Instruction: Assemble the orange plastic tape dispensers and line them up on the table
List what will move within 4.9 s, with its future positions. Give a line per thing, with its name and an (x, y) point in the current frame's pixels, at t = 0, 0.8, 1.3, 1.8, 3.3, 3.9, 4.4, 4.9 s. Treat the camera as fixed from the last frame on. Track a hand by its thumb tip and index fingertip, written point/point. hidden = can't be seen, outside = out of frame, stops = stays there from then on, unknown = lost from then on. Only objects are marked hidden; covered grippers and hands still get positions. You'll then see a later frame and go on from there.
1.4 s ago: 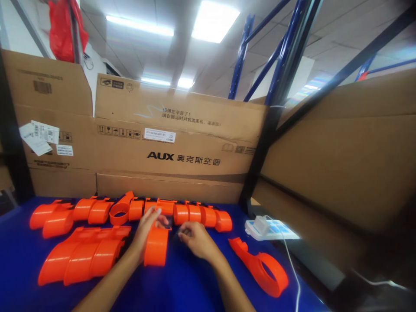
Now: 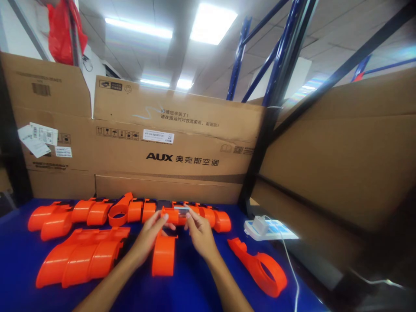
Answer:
orange tape dispenser: (164, 250) (151, 234) (154, 237) (167, 254) (163, 258) (165, 260) (164, 260) (163, 265)
small metal blade: (182, 209) (155, 197) (157, 198) hidden hidden hidden hidden hidden
dark blade guard: hidden hidden hidden (176, 215) (167, 214) (168, 215) (168, 215) (172, 219)
left hand: (167, 215)/(170, 216) (152, 204)/(156, 210) (155, 204)/(154, 208) (173, 221)/(173, 215) (171, 221)/(170, 218) (173, 221)/(172, 218) (172, 222)/(171, 217) (177, 229)/(172, 209)
right hand: (187, 213)/(182, 208) (174, 233)/(168, 227) (169, 241)/(167, 236) (183, 220)/(180, 211) (192, 219)/(193, 217) (180, 222)/(183, 226) (178, 226)/(179, 230) (184, 218)/(179, 211)

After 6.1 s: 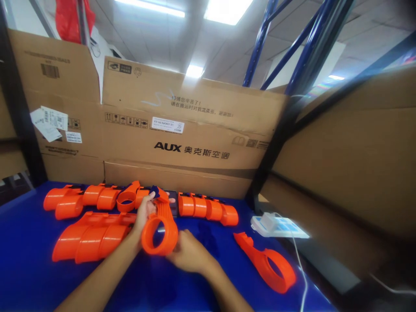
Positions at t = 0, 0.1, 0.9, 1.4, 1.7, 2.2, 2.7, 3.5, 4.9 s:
orange tape dispenser: (161, 228) (161, 229) (183, 231) (181, 230) (169, 208) (167, 209) (186, 237) (218, 190) (247, 213)
orange tape dispenser: (268, 264) (268, 264) (268, 264) (268, 264) (268, 264) (268, 264) (268, 264) (268, 264) (229, 240)
left hand: (156, 192)/(169, 193) (158, 192)/(170, 193) (174, 206)/(173, 198) (175, 209)/(173, 193) (175, 209)/(173, 195) (176, 209)/(171, 199) (178, 212)/(179, 204) (168, 201)/(171, 197) (179, 208)/(180, 206)
right hand: (168, 241)/(170, 244) (173, 233)/(177, 239) (188, 212)/(189, 205) (184, 216)/(185, 204) (178, 227)/(184, 202) (177, 228)/(183, 202) (196, 211)/(184, 218) (227, 200)/(231, 191) (227, 229)/(220, 223)

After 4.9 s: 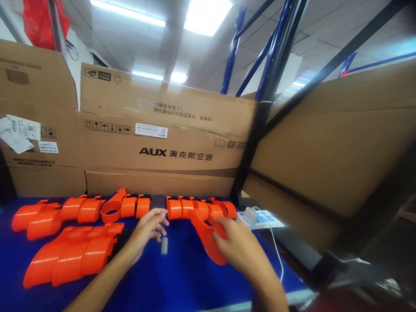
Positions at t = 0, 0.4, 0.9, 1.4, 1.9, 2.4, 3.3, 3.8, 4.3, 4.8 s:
orange tape dispenser: (211, 237) (153, 224) (149, 229) (149, 240) (152, 242) (152, 240) (154, 243) (160, 247) (132, 223) (134, 224)
small metal blade: hidden hidden hidden (176, 201) (176, 204) (174, 203) (174, 205) (163, 205) (135, 189) (136, 189)
left hand: (166, 213)/(167, 210) (147, 202)/(155, 205) (146, 203)/(155, 212) (157, 204)/(163, 216) (158, 206)/(163, 216) (156, 206)/(163, 218) (160, 206)/(164, 218) (164, 212)/(168, 215) (129, 193)/(136, 203) (132, 195)/(137, 204)
right hand: (212, 228)/(205, 222) (164, 212)/(159, 212) (168, 239)/(164, 237) (183, 200)/(178, 204) (182, 200)/(177, 205) (181, 201)/(176, 206) (179, 203)/(173, 206) unknown

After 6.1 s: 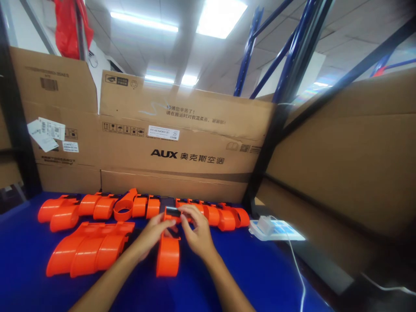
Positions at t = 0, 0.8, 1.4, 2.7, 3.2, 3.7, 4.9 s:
left hand: (175, 220)/(176, 218) (173, 220)/(173, 220) (175, 220)/(174, 219) (175, 217)/(175, 217) (175, 218)/(175, 218) (177, 221)/(178, 221) (170, 210)/(174, 211)
right hand: (184, 215)/(179, 210) (205, 237)/(202, 235) (197, 227)/(197, 224) (183, 220)/(183, 217) (180, 222)/(182, 226) (186, 217)/(186, 221) (185, 211)/(181, 216)

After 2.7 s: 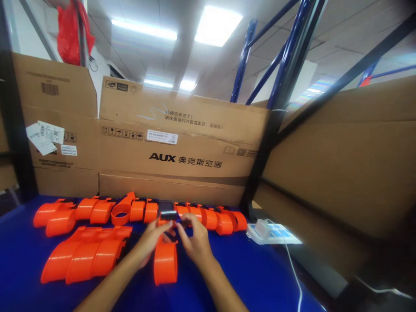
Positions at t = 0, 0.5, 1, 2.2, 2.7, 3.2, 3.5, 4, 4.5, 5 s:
orange tape dispenser: (166, 257) (166, 259) (165, 261) (161, 256) (149, 230) (157, 246) (161, 253) (170, 249) (175, 245) (176, 244)
left hand: (173, 221)/(173, 220) (172, 221)/(173, 222) (175, 224)/(176, 225) (168, 214)/(172, 215) (141, 199)/(147, 200) (160, 209)/(164, 206) (165, 213)/(167, 213) (167, 216)/(166, 212) stops
right hand: (181, 223)/(181, 220) (178, 225)/(180, 230) (184, 221)/(184, 225) (183, 215)/(179, 219) (162, 258)/(164, 260) (182, 227)/(185, 233) (182, 216)/(187, 225) (180, 217)/(179, 221) (180, 218)/(176, 214) (178, 220)/(174, 214)

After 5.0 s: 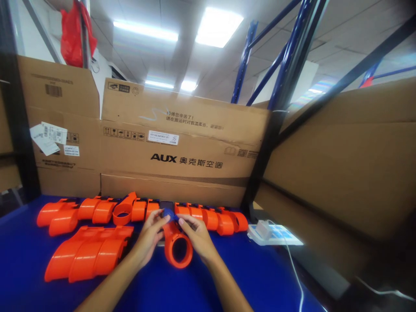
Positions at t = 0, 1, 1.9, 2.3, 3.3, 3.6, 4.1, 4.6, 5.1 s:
orange tape dispenser: (177, 244) (161, 220) (177, 239) (193, 228) (248, 252) (242, 251) stops
orange tape dispenser: (109, 253) (109, 253) (109, 253) (109, 253) (113, 252) (112, 252) (146, 234) (166, 227) (161, 238)
left hand: (168, 217)/(166, 210) (170, 220)/(164, 210) (168, 215)/(167, 211) (165, 213)/(166, 213) (110, 267)/(127, 234) (105, 270)/(127, 235) (146, 252)/(162, 221) (169, 244)/(175, 210) unknown
right hand: (180, 220)/(176, 215) (170, 238)/(175, 212) (191, 219)/(182, 216) (200, 231)/(202, 213) (247, 244)/(266, 240) (240, 234)/(252, 223) (169, 211)/(166, 205) (181, 201)/(183, 208) (176, 202)/(178, 208)

